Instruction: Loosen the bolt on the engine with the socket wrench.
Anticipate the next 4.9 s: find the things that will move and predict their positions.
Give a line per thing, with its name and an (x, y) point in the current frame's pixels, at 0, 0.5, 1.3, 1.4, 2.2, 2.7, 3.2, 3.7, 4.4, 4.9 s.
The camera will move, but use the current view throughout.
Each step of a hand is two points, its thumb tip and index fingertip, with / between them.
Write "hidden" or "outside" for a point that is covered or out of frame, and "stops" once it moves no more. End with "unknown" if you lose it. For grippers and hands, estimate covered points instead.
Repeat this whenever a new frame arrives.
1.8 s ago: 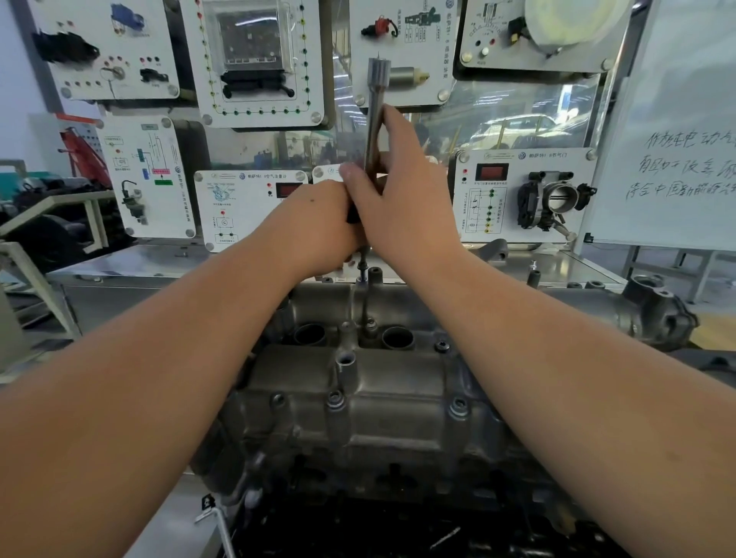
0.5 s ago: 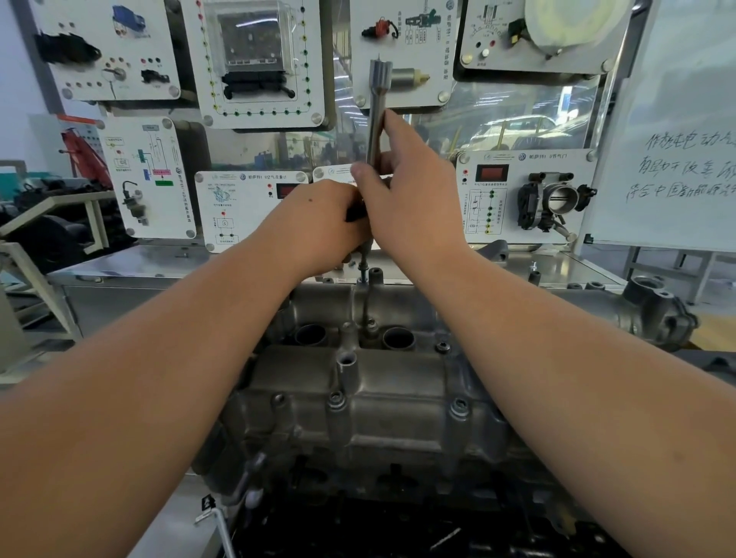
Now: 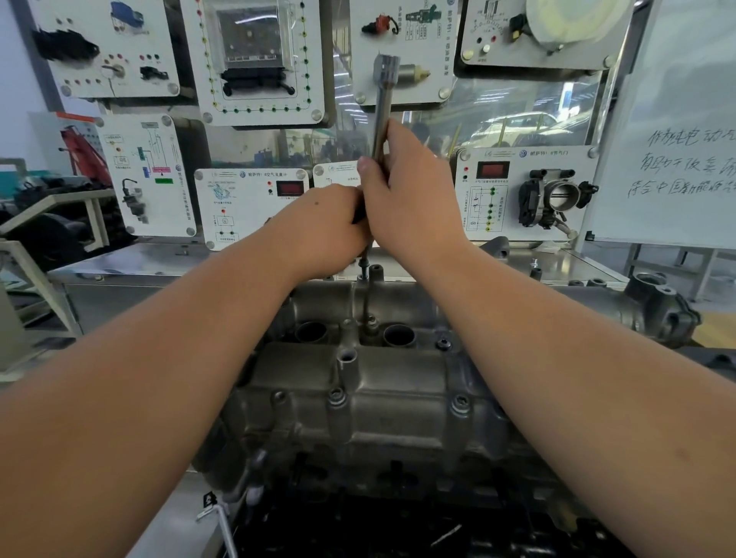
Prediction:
right hand: (367, 156)/(368, 147) (355, 155)/(375, 110) (359, 156)/(378, 103) (359, 155)/(371, 128) (353, 155)/(368, 105) (369, 152)/(379, 119) (370, 153)/(382, 95) (367, 158)/(367, 147) (369, 155)/(373, 133) (358, 153)/(380, 97)

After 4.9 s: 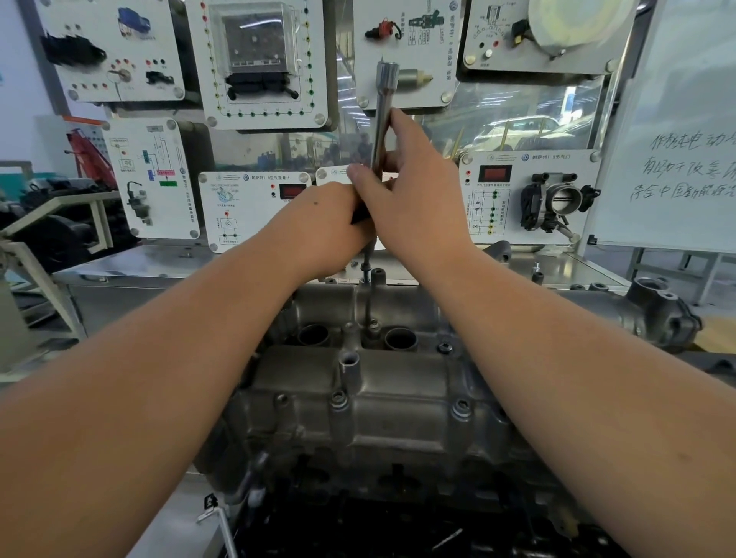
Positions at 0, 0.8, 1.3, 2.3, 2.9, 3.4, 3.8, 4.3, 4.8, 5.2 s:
right hand: (361, 158)/(382, 103) (363, 162)/(369, 138) (370, 161)/(373, 139) (363, 161)/(377, 113) (370, 162)/(374, 125) (366, 160)/(374, 115) (364, 161)/(383, 101) (359, 158)/(374, 120) (366, 160)/(372, 122) (361, 157)/(367, 126)

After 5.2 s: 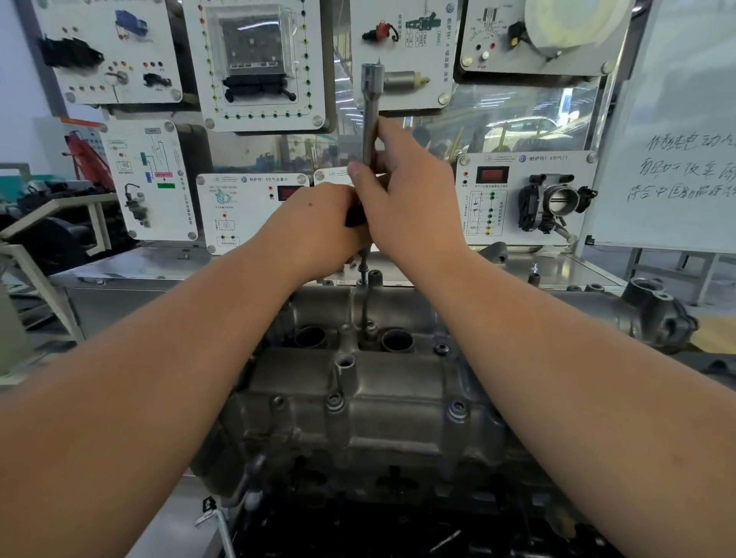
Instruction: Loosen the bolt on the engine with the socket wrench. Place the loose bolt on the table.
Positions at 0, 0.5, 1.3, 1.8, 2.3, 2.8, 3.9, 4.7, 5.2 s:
steel socket wrench extension bar: (369, 161) (377, 160) (378, 162) (374, 163) (370, 164) (375, 164) (315, 143) hidden hidden
long dark engine bolt: (365, 306) (364, 306) (363, 306) (364, 306) (364, 306) (365, 306) (363, 265) hidden hidden
left hand: (364, 222)/(367, 236) (363, 220)/(366, 234) (364, 219)/(366, 236) (360, 223)/(360, 237) (365, 220)/(369, 237) (362, 222)/(368, 239) (344, 187)/(335, 212) unknown
right hand: (357, 159)/(363, 128) (366, 161)/(374, 105) (371, 164)/(372, 140) (365, 163)/(383, 98) (359, 165)/(365, 129) (365, 164)/(369, 136) (358, 231)/(361, 237) unknown

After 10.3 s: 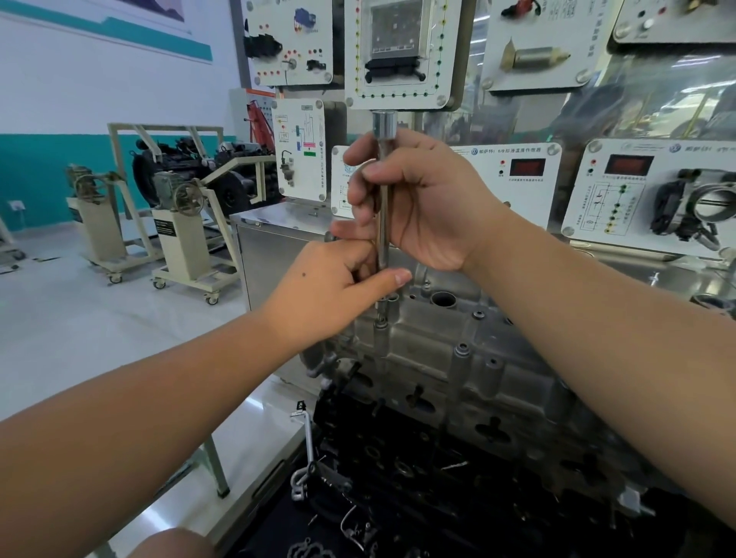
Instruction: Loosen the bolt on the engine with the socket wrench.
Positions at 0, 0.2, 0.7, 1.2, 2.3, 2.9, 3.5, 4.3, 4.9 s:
steel socket wrench extension bar: (383, 216) (381, 216) (375, 219) (367, 218) (375, 216) stops
left hand: (400, 269)/(364, 289) (404, 271)/(365, 293) (388, 264)/(380, 294) (390, 268)/(384, 281) (377, 270)/(378, 289) (383, 272)/(375, 287) (388, 278)/(392, 286) (381, 271)/(388, 288) (381, 274)/(393, 291)
right hand: (362, 185)/(351, 171) (362, 188)/(336, 172) (363, 199)/(361, 185) (360, 213)/(342, 183) (361, 220)/(349, 177) (356, 213)/(353, 180) (364, 214)/(357, 194) (357, 216)/(352, 186) (364, 210)/(347, 176)

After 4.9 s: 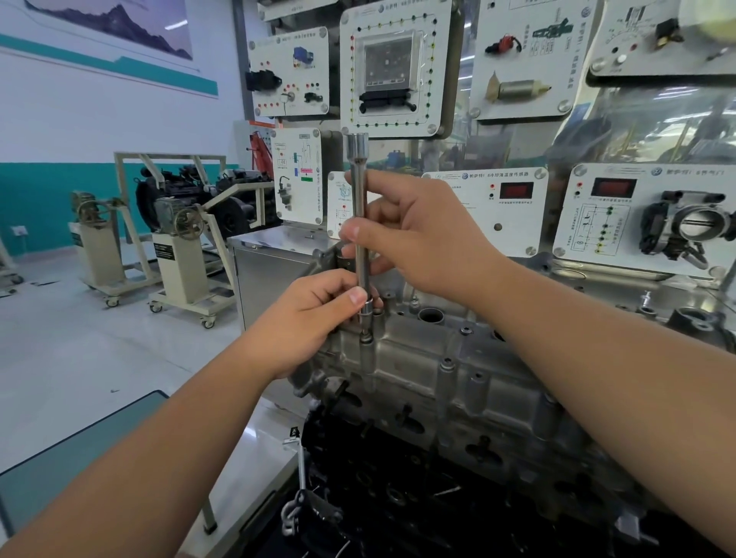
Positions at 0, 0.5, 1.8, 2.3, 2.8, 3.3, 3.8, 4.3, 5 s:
left hand: (365, 289)/(378, 305) (367, 290)/(376, 305) (366, 290)/(388, 292) (365, 288)/(385, 293) (371, 292)/(384, 294) (365, 289)/(381, 293) (367, 287)/(388, 288) stops
right hand: (347, 225)/(329, 192) (348, 222)/(333, 191) (349, 224)/(335, 178) (342, 224)/(342, 181) (343, 222)/(338, 179) (346, 213)/(338, 174) (349, 216)/(335, 174) (347, 217)/(334, 169) (355, 215)/(335, 187)

